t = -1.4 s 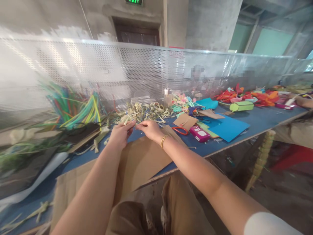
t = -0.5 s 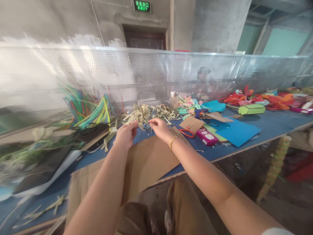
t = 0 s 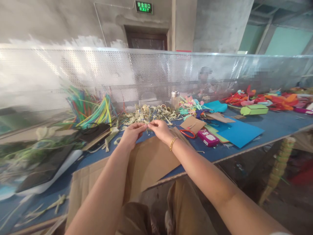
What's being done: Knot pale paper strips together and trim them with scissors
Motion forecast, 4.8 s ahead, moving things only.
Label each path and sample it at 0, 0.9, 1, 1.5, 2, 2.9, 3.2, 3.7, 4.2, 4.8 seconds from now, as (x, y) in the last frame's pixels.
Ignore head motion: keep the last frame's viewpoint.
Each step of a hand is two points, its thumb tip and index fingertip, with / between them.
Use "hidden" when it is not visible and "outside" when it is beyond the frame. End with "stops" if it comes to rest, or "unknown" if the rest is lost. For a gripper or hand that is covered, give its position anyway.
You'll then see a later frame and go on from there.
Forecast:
right hand: (147, 126)/(148, 128) (148, 128)/(150, 130) (149, 128)/(150, 130) (147, 127)/(150, 130) (149, 127)/(152, 130) (150, 118)/(149, 125) (146, 126)/(147, 126) (147, 127)/(148, 129) (147, 128)/(147, 129) (148, 121)/(150, 126)

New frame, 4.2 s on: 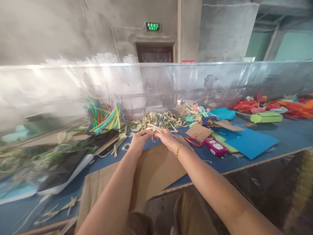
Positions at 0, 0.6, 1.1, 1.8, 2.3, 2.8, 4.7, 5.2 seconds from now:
knotted pale paper strip: (154, 129) (155, 132) (157, 130) (150, 134) (149, 128) (135, 124) (130, 138) (130, 138)
left hand: (155, 133)/(154, 133) (157, 134)/(155, 136) (157, 134)/(156, 135) (151, 132)/(147, 133) (151, 139)/(151, 143) (155, 145)/(154, 147) unknown
right hand: (154, 135)/(154, 136) (155, 129)/(156, 133) (157, 126)/(157, 129) (149, 137)/(151, 136) (151, 129)/(151, 130) (137, 124)/(137, 126) (166, 194)/(164, 180) (167, 191)/(165, 181)

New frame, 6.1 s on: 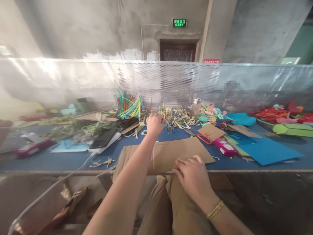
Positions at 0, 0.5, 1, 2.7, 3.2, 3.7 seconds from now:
tangled bunch of pale paper strips: (175, 117) (175, 117) (175, 117) (175, 117) (172, 115) (153, 114)
left hand: (163, 120)/(165, 121) (124, 120)/(125, 118) (151, 121)/(151, 120) (158, 118)/(158, 115) (160, 111)/(160, 110) (140, 97)/(140, 99)
right hand: (176, 167)/(176, 168) (150, 129)/(149, 128) (150, 123)/(148, 125) (157, 127)/(156, 126) (163, 138)/(163, 137) (164, 113)/(164, 112)

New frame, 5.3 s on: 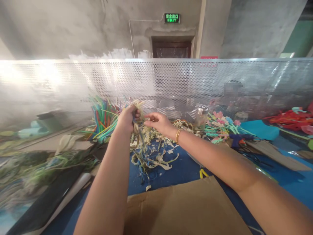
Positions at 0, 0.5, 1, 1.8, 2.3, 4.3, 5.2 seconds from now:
tangled bunch of pale paper strips: (144, 137) (140, 138) (136, 138) (168, 134) (169, 135) (160, 136) (160, 136)
bunch of blue paper strips: (142, 149) (141, 156) (148, 144) (178, 95) (179, 93) (131, 113) (151, 120)
left hand: (139, 107)/(136, 109) (131, 105)/(126, 108) (120, 105)/(116, 98) (165, 136)/(164, 134) (178, 128)/(178, 125) (127, 108)/(125, 108) (141, 122)/(140, 121)
right hand: (144, 123)/(144, 117) (170, 126)/(169, 123) (154, 126)/(156, 129) (190, 54)/(189, 64) (186, 50)/(187, 62) (181, 146)/(180, 143) (165, 120)/(167, 121)

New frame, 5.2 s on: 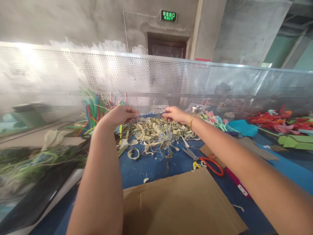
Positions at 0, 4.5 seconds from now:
bunch of blue paper strips: (149, 116) (150, 89)
left hand: (140, 117)/(139, 116) (143, 73)/(155, 82)
right hand: (163, 116)/(165, 117) (158, 131)/(156, 112)

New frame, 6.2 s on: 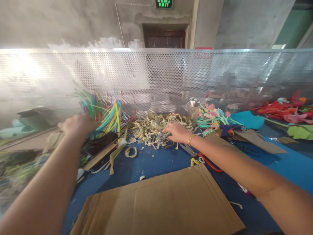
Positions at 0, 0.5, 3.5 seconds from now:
tangled bunch of pale paper strips: (156, 129) (164, 131) (156, 131)
left hand: (106, 125)/(94, 124) (160, 136)/(164, 136) (99, 114)/(94, 114)
right hand: (168, 137)/(166, 135) (172, 149)/(173, 151) (148, 109)/(149, 109)

